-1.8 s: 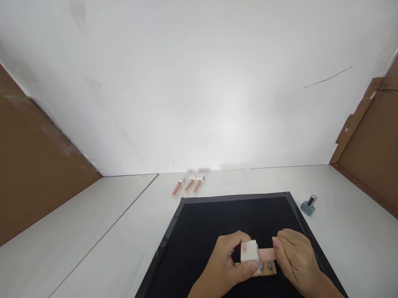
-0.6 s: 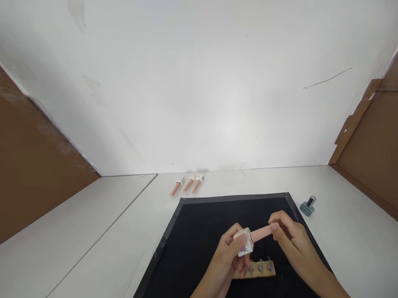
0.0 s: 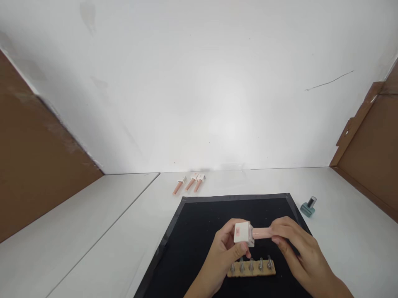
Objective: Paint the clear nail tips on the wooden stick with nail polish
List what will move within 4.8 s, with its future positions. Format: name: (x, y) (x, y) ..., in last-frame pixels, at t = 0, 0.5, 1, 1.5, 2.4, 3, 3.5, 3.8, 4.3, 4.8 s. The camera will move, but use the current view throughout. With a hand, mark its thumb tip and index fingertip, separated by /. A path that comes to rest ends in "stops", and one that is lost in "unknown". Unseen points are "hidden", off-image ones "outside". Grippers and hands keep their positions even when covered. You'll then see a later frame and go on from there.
white square bottle of mauve polish: (244, 233) (243, 234) (235, 231) (237, 235) (236, 239) (238, 240) (242, 240) (241, 234) (240, 233) (235, 231)
pink brush cap of mauve polish: (265, 233) (266, 234) (274, 228) (279, 229) (287, 241) (283, 254) (270, 251) (262, 241) (264, 232) (280, 229)
left hand: (250, 242)/(252, 228) (248, 244)/(251, 227) (233, 230)/(245, 224) (228, 238)/(245, 223) (228, 252)/(236, 214) (228, 250)/(241, 216) (238, 250)/(247, 220) (241, 235)/(250, 219) (239, 243)/(244, 221) (228, 238)/(239, 217)
right hand: (278, 235)/(268, 242) (280, 236)/(270, 243) (285, 233)/(276, 238) (289, 224)/(283, 226) (296, 240)/(290, 236) (296, 256)/(287, 258) (282, 251)/(273, 266) (272, 244)/(260, 250) (273, 225)/(269, 233) (290, 225)/(283, 228)

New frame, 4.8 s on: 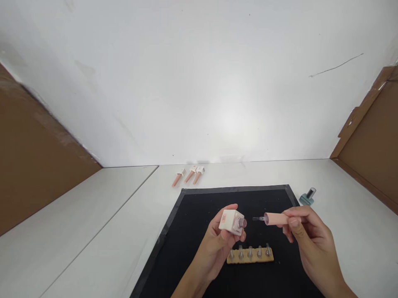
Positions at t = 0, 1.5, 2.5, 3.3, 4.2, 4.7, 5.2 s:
white square bottle of mauve polish: (232, 222) (237, 222) (238, 237) (201, 186) (208, 171) (210, 171) (212, 170)
pink brush cap of mauve polish: (280, 219) (263, 221) (260, 232) (210, 196) hidden hidden (207, 177)
white square bottle of green polish: (200, 170) (200, 170) (200, 170) (200, 170) (200, 170) (200, 170) (216, 179)
left hand: (225, 229)/(237, 208) (244, 229)/(243, 207) (244, 226)/(245, 209) (205, 178)/(205, 175) (209, 172)/(206, 168) unknown
right hand: (290, 216)/(283, 218) (269, 223)/(264, 216) (260, 216)/(273, 240) (268, 217)/(263, 225) (266, 221)/(261, 229) stops

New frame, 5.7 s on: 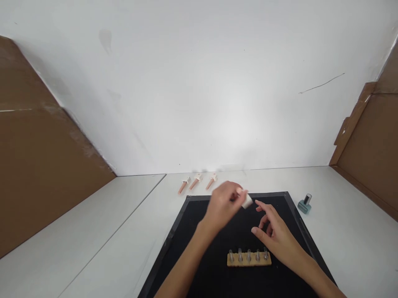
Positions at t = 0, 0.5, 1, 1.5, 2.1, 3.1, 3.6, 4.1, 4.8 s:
white square bottle of green polish: (246, 201) (262, 215) (239, 225) (230, 231) (229, 219) (222, 214) (222, 214) (224, 215) (215, 211)
pink brush cap of green polish: (239, 192) (256, 210) (253, 220) (247, 225) (241, 214) (241, 205) (242, 205) (251, 206) (260, 209)
left hand: (242, 190)/(238, 197) (268, 222)/(267, 200) (243, 226)/(248, 211) (245, 254)/(239, 230) (235, 214)/(232, 226) (223, 207)/(231, 218) (221, 211)/(234, 213) (226, 221)/(232, 209) (216, 215)/(220, 207)
right hand: (254, 225)/(252, 204) (261, 220)/(254, 205) (256, 218)/(263, 235) (254, 226)/(263, 247) (254, 218)/(248, 219) (263, 214)/(256, 219) (265, 213)/(261, 216) (269, 207)/(267, 209) (272, 205)/(270, 208)

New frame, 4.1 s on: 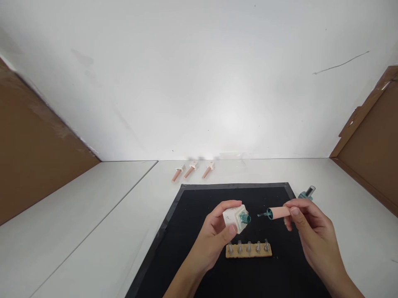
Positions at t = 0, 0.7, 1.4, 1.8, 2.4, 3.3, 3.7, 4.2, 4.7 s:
white square bottle of green polish: (236, 219) (215, 202) stops
pink brush cap of green polish: (282, 212) (281, 206) (289, 203) (288, 201) (302, 208) (291, 275) (291, 266) (303, 236) (315, 214)
wooden stick with clear nail tips: (249, 249) (249, 249) (249, 249) (250, 249) (254, 227) (245, 269) (244, 252) (263, 213) (255, 213)
left hand: (236, 224)/(241, 207) (216, 208)/(220, 199) (229, 257)/(240, 233) (231, 266)/(235, 250) (245, 223)/(244, 218) (258, 234)/(271, 254) (257, 233)/(266, 244) (255, 239)/(255, 211) (248, 226)/(247, 213)
right hand: (290, 206)/(284, 207) (289, 202)/(284, 204) (291, 196)/(289, 200) (290, 194)/(288, 200) (301, 197)/(301, 201) (265, 259)/(250, 239) (266, 238)/(261, 238) (290, 208)/(282, 208) (313, 196)/(309, 202)

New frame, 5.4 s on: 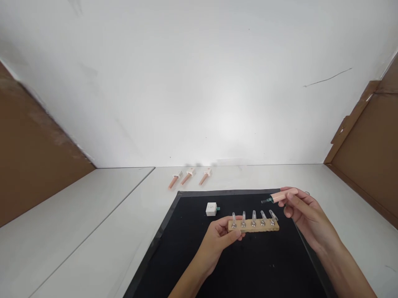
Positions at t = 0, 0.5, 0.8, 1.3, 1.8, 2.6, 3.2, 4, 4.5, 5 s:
pink brush cap of green polish: (283, 195) (290, 212) (282, 222) (278, 231) (276, 231) (277, 224) (278, 224) (276, 233) (277, 230) (278, 224)
wooden stick with clear nail tips: (253, 224) (270, 244) (269, 248) (271, 245) (272, 246) (270, 250) (271, 252) stops
left hand: (244, 228)/(245, 219) (258, 252)/(262, 238) (259, 257)/(263, 240) (260, 255)/(267, 239) (262, 255)/(269, 239) (260, 259)/(267, 247) (260, 260)/(263, 253) (260, 261)/(268, 250) (262, 263)/(268, 252) (258, 263)/(267, 253)
right hand: (287, 190)/(280, 192) (293, 208)/(285, 209) (282, 222)/(276, 221) (275, 236)/(270, 224) (276, 232)/(269, 222) (277, 226)/(271, 216) (277, 225)/(272, 215) (274, 235)/(269, 226) (276, 230)/(271, 223) (277, 223)/(273, 218)

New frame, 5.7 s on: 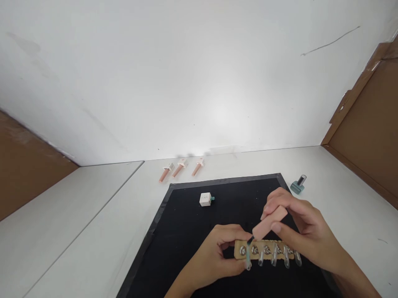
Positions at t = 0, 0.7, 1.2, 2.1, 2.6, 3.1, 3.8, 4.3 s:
pink brush cap of green polish: (269, 223) (269, 220) (270, 231) (265, 231) (269, 222) (265, 231) (283, 230) (272, 234)
left hand: (248, 267)/(259, 256) (249, 265)/(258, 257) (252, 265)/(260, 247) (252, 265)/(259, 249) (251, 263)/(257, 250) (250, 264)/(258, 248) (253, 264)/(260, 246) (254, 264)/(263, 244)
right hand: (271, 222)/(264, 219) (269, 220)/(264, 218) (268, 227)/(264, 224) (265, 229)/(261, 223) (268, 221)/(264, 216) (265, 229)/(262, 223) (273, 220)/(284, 231) (265, 229)/(269, 229)

